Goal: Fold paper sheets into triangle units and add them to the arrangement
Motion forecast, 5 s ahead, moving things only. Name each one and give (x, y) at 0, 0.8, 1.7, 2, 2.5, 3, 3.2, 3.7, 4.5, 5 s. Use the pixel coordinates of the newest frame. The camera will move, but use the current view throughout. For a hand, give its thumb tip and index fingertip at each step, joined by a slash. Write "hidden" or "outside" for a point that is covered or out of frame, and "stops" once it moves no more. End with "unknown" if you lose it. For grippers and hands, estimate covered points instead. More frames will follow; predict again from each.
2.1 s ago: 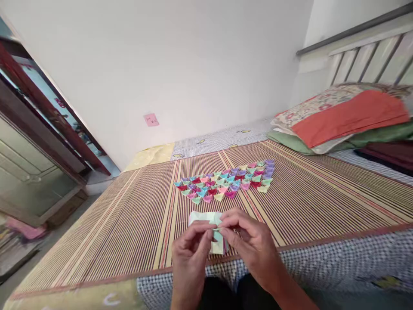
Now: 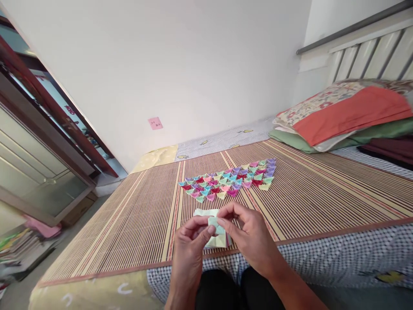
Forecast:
mint green folded paper triangle: (216, 225) (214, 227) (221, 224) (222, 228) (226, 225) (223, 224) (221, 225) (219, 220) stops
left hand: (216, 226)/(213, 221) (216, 225)/(210, 221) (222, 224)/(219, 219) (218, 225)/(218, 233) (225, 224)/(227, 229) (219, 226)/(218, 223) (218, 226)/(216, 221) (219, 226)/(215, 224) (222, 222)/(216, 218) (224, 220)/(220, 225)
right hand: (218, 218)/(218, 222) (216, 221)/(213, 223) (223, 227)/(228, 237) (223, 230)/(229, 240) (231, 222)/(229, 231) (228, 228)/(225, 228) (230, 225)/(226, 230) (226, 222)/(225, 230) (227, 217)/(229, 219) (227, 217)/(226, 226)

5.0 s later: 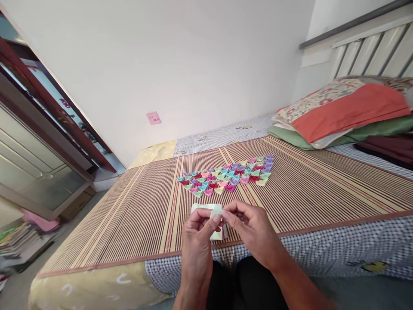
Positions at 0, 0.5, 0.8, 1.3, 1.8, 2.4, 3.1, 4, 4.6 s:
mint green folded paper triangle: (217, 212) (221, 219) (223, 223) (225, 230) (226, 233) (225, 239) (228, 233) (231, 230) (225, 232)
left hand: (219, 213)/(216, 218) (219, 212)/(218, 226) (226, 223)/(222, 234) (224, 229)/(224, 236) (226, 234)/(220, 234) (232, 232)/(227, 236) (230, 232)/(227, 236) (227, 233)/(238, 232) (226, 228)/(228, 229)
right hand: (222, 210)/(221, 219) (220, 215)/(225, 227) (227, 220)/(230, 233) (229, 229)/(231, 244) (231, 231)/(226, 238) (233, 230)/(227, 238) (240, 222)/(239, 236) (239, 222)/(237, 229) (237, 222)/(227, 226)

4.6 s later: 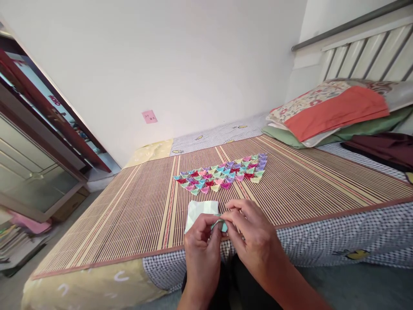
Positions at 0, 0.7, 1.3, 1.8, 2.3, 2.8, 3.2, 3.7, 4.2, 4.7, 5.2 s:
mint green folded paper triangle: (221, 226) (219, 225) (217, 224) (218, 223) (219, 226) (220, 227) (221, 224) (219, 225) (219, 221) (217, 218) (216, 214)
left hand: (222, 221)/(223, 223) (218, 216)/(223, 214) (213, 218)/(220, 215) (218, 219)/(220, 216) (219, 224)/(218, 218) (220, 224)/(225, 231) (221, 221)/(225, 230) (219, 224)/(227, 226) (214, 221)/(220, 224) stops
right hand: (232, 216)/(222, 219) (225, 217)/(220, 224) (227, 219)/(222, 226) (228, 223)/(221, 230) (228, 223)/(222, 229) (228, 223)/(223, 228) (229, 218)/(222, 221) (226, 218)/(220, 224) (228, 215)/(226, 220) (222, 214)/(219, 210) (221, 209)/(222, 221)

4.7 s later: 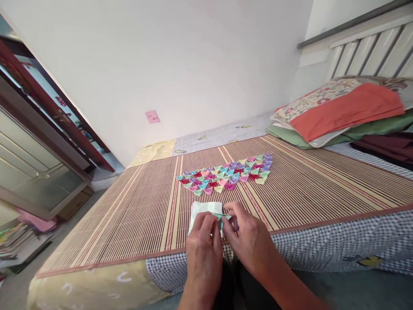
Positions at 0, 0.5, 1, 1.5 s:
left hand: (216, 222)/(224, 228) (218, 223)/(226, 227) (214, 219)/(219, 226) (202, 220)/(206, 212)
right hand: (227, 216)/(225, 213) (226, 211)/(228, 224) (231, 223)/(223, 229) (233, 223)/(225, 231)

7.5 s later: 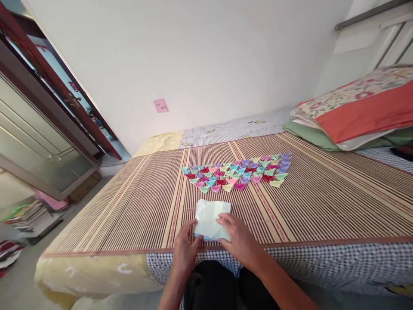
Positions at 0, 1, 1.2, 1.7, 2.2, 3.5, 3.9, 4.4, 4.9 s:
pale green creased paper sheet: (212, 220) (211, 220) (210, 219) (211, 220) (211, 220) (211, 219) (220, 223) (226, 250) (211, 255)
left hand: (197, 236)/(197, 221) (226, 238)/(224, 222) (224, 235)/(222, 222) (220, 237)/(221, 227) (221, 242)/(223, 230) (208, 236)/(208, 226) (194, 228)/(194, 217) (210, 257)/(208, 241) (210, 260)/(213, 246)
right hand: (224, 234)/(215, 222) (219, 205)/(219, 200) (217, 205)/(218, 200) (222, 210)/(217, 207) (226, 213)/(216, 207) (223, 212)/(220, 212) (232, 210)/(229, 207) (240, 250)/(245, 248) (236, 279)/(236, 280)

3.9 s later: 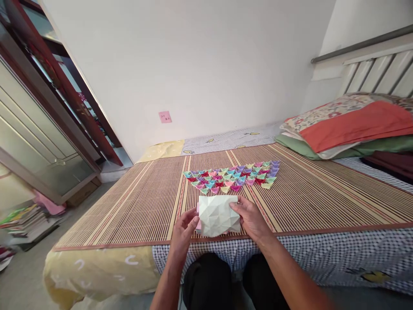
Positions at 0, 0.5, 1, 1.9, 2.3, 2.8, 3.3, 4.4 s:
pale green creased paper sheet: (219, 215) (225, 235) (213, 239) (230, 254) (243, 248) (249, 249) (232, 239) (225, 237)
left hand: (198, 216)/(197, 210) (211, 233)/(210, 224) (211, 235)/(214, 227) (241, 248)/(233, 236) (222, 242)/(222, 238) (226, 234)/(228, 229) (242, 234)/(229, 217) (243, 235)/(228, 226)
right hand: (228, 201)/(227, 201) (234, 226)/(238, 227) (231, 244)/(231, 250) (246, 251)/(261, 267) (264, 246)/(275, 264) (271, 243)/(281, 262) (248, 232)/(262, 244) (260, 240)/(267, 255)

